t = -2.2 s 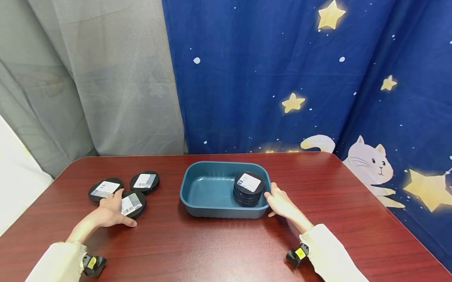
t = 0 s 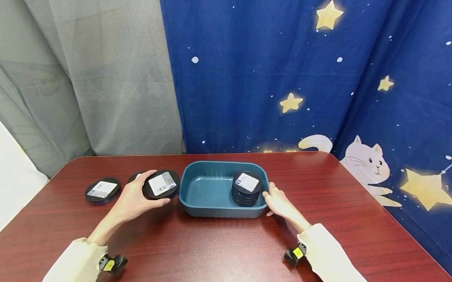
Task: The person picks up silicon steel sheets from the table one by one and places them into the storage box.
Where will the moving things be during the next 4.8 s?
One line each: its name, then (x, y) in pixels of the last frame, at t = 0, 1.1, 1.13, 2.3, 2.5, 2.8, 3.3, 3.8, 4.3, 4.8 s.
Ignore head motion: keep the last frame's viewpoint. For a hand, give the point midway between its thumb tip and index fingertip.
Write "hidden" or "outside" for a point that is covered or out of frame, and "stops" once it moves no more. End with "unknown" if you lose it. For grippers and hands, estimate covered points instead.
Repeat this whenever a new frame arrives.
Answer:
round black silicon steel sheet with white label: (161, 185) (195, 182) (196, 182) (209, 185) (208, 186) (208, 187) (205, 191) stops
left hand: (157, 185) (190, 182) (191, 181) (204, 186) (204, 187) (204, 190) (202, 195) (202, 191) (201, 183) (167, 167)

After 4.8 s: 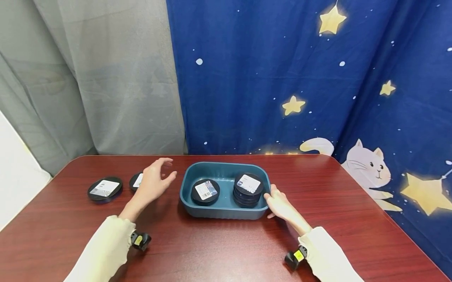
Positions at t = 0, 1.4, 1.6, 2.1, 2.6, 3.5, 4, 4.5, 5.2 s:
round black silicon steel sheet with white label: (137, 182) (137, 182) (137, 182) (145, 181) (145, 181) (148, 180) (152, 179) (156, 177) (164, 173)
left hand: (170, 167) (137, 184) (138, 185) (138, 186) (138, 185) (140, 182) (144, 181) (149, 179) (157, 174)

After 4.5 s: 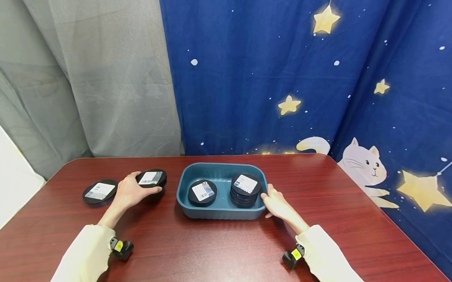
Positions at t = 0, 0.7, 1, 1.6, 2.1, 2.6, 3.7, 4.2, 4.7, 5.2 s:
round black silicon steel sheet with white label: (151, 179) (159, 174) (165, 173) (182, 171) (198, 177) (203, 181) (204, 187) stops
left hand: (145, 181) (153, 175) (159, 174) (176, 172) (192, 178) (197, 182) (199, 187) stops

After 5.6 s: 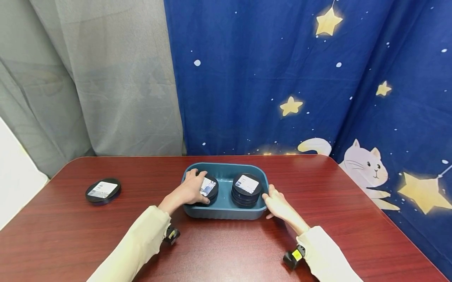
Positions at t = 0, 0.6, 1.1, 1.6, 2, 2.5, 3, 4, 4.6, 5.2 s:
left hand: (203, 186) (189, 167) (163, 165) (132, 173) (108, 177) (93, 180) (96, 189) (97, 196) (94, 196) (98, 191)

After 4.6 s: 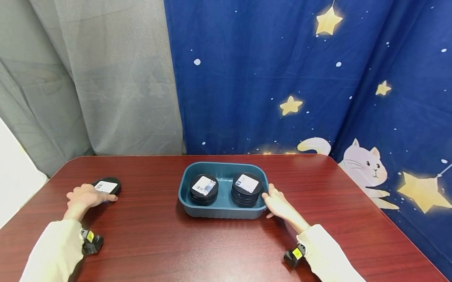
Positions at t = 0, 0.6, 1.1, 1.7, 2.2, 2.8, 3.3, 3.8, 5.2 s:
round black silicon steel sheet with white label: (105, 188) (108, 184) (117, 180) (138, 173) (152, 170) (169, 171) (184, 172) (194, 175) (202, 179)
left hand: (94, 195) (98, 190) (108, 183) (131, 175) (145, 172) (162, 173) (177, 174) (187, 177) (195, 180)

